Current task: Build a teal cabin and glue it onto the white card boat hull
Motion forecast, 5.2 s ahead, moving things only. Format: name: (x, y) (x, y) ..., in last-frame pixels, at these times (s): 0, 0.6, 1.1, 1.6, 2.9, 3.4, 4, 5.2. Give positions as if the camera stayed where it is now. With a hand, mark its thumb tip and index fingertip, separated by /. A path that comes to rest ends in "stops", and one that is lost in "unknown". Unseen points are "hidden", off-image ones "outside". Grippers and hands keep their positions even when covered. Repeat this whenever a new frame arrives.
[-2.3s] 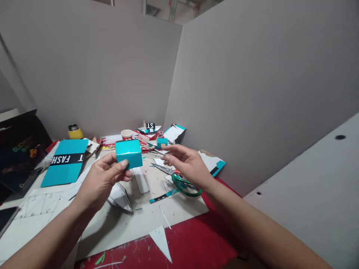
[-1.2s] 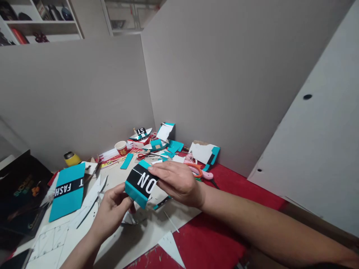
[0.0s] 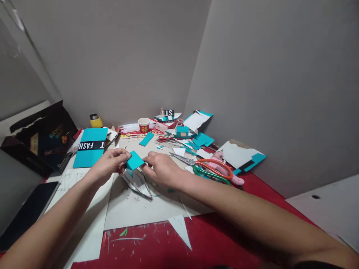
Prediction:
folded teal card cabin with black lettered stripe: (135, 161) (129, 172) (132, 170) (133, 172) (132, 174) (132, 170) (133, 169) (134, 168)
white card boat hull: (139, 184) (145, 188) (146, 187) (147, 187) (144, 185) (137, 184) (131, 186) (135, 185)
left hand: (135, 155)/(128, 160) (128, 165)/(124, 170) (130, 162)/(128, 164) (130, 165)/(128, 165) (133, 166)/(130, 175) (133, 163)/(130, 171) (133, 162)/(131, 167) (133, 160)/(131, 160)
right hand: (143, 165)/(143, 168) (142, 174)/(139, 173) (143, 173)/(143, 173) (144, 174)/(142, 173) (143, 176)/(141, 172) (148, 172)/(144, 167) (140, 164)/(137, 167) (136, 162)/(132, 160)

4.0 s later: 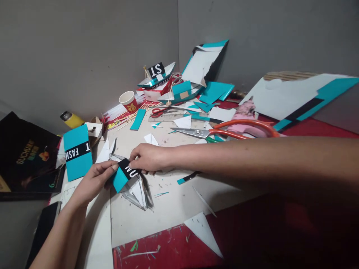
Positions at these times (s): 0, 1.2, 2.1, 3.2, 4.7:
folded teal card cabin with black lettered stripe: (124, 175) (124, 174) (123, 174) (108, 189) (113, 182)
white card boat hull: (134, 188) (134, 188) (127, 192) stops
left hand: (120, 166)/(122, 171) (118, 165)/(118, 164) (116, 164)/(116, 163) (93, 165)/(96, 159) (103, 165)/(113, 166)
right hand: (131, 164)/(130, 168) (123, 165)/(121, 161) (131, 163)/(121, 160) (122, 183)/(113, 170) (124, 177)/(115, 167)

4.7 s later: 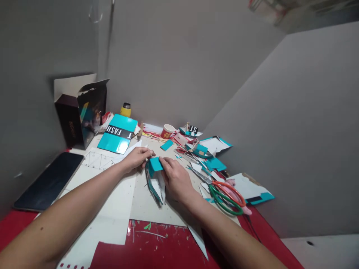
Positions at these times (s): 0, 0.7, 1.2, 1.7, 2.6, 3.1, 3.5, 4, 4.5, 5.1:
folded teal card cabin with black lettered stripe: (155, 166) (171, 161) (195, 157) (215, 164) (215, 154) (215, 148) (217, 140) (220, 139) (224, 142) (224, 156)
large scissors with orange and green handles: (218, 190) (218, 190) hidden hidden (215, 185) (211, 183) (233, 184) (237, 202) (211, 185) (257, 183)
left hand: (155, 151)/(156, 157) (169, 160)/(162, 162) (185, 157)/(183, 155) (221, 170)/(216, 168) (210, 159)/(203, 156) (209, 154)/(203, 150) (210, 147)/(203, 142) (212, 146)/(206, 142) (215, 148)/(208, 146) (217, 161)/(212, 161)
right hand: (162, 168)/(157, 158) (177, 161)/(168, 150) unknown

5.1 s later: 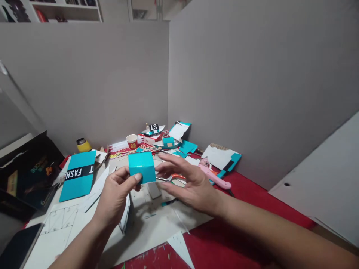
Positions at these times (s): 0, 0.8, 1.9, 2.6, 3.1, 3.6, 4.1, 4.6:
folded teal card cabin with black lettered stripe: (142, 167) (157, 177) (153, 202) (159, 188) (149, 178) (131, 161) (117, 156) (112, 156)
large scissors with orange and green handles: (173, 181) (173, 181) (173, 181) hidden hidden (178, 183) (185, 179) (193, 196)
left hand: (141, 174)/(141, 175) (153, 194)/(149, 165) (146, 218)/(156, 213) (133, 197)/(138, 172) (156, 186)/(157, 197) (138, 169)/(135, 173) (125, 164)/(122, 166) (121, 165)/(122, 163)
right hand: (161, 183)/(157, 157) (162, 188)/(155, 165) (171, 214)/(158, 202) (178, 187)/(167, 182) (175, 181)/(166, 171) (188, 190)/(181, 184) (188, 187)/(185, 182) (192, 213)/(189, 201)

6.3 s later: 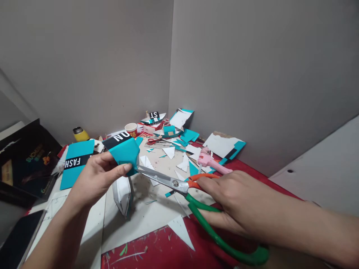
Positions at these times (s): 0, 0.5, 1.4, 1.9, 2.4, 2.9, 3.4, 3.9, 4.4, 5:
folded teal card cabin with black lettered stripe: (123, 152) (128, 156) (136, 162) (139, 163) (140, 165) (138, 160) (140, 161) (138, 160) (140, 157) (139, 158)
large scissors with orange and green handles: (190, 191) (191, 192) (191, 191) (191, 194) (193, 195) (192, 191) (199, 185) (200, 190) (204, 186) (199, 186)
left hand: (133, 166)/(134, 161) (135, 169)/(134, 169) (140, 173)/(137, 177) (142, 176)/(141, 179) (142, 178)/(140, 181) (141, 172)/(141, 172) (145, 170)/(145, 168) (144, 172)/(142, 174) (151, 169)/(147, 167) (151, 170)/(148, 169)
right hand: (197, 206)/(206, 200) (199, 205)/(208, 202) (201, 198)/(205, 199) (199, 199)/(203, 204) (198, 202)/(199, 196) (198, 197)/(201, 197) (205, 192)/(211, 192) (204, 200)/(209, 200) (208, 195)/(217, 197) (201, 201)/(207, 198)

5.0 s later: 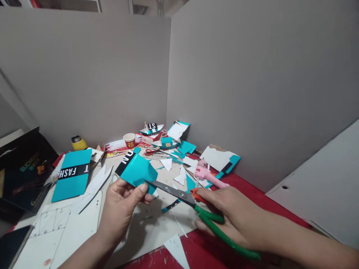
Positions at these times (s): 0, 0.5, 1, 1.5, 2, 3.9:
folded teal card cabin with black lettered stripe: (136, 170) (139, 174) (140, 213) (143, 204) (141, 165) (116, 163)
large scissors with orange and green handles: (196, 203) (199, 203) (203, 215) (202, 209) (200, 195) (182, 214)
left hand: (148, 184)/(144, 182) (152, 186)/(151, 188) (131, 183)/(134, 188) (142, 212)/(136, 218) (120, 163)/(111, 145) (121, 166)/(124, 158)
right hand: (197, 219)/(203, 215) (202, 211)/(210, 214) (211, 220)/(218, 215) (213, 212)/(219, 208) (201, 204)/(205, 202) (190, 229)/(180, 243)

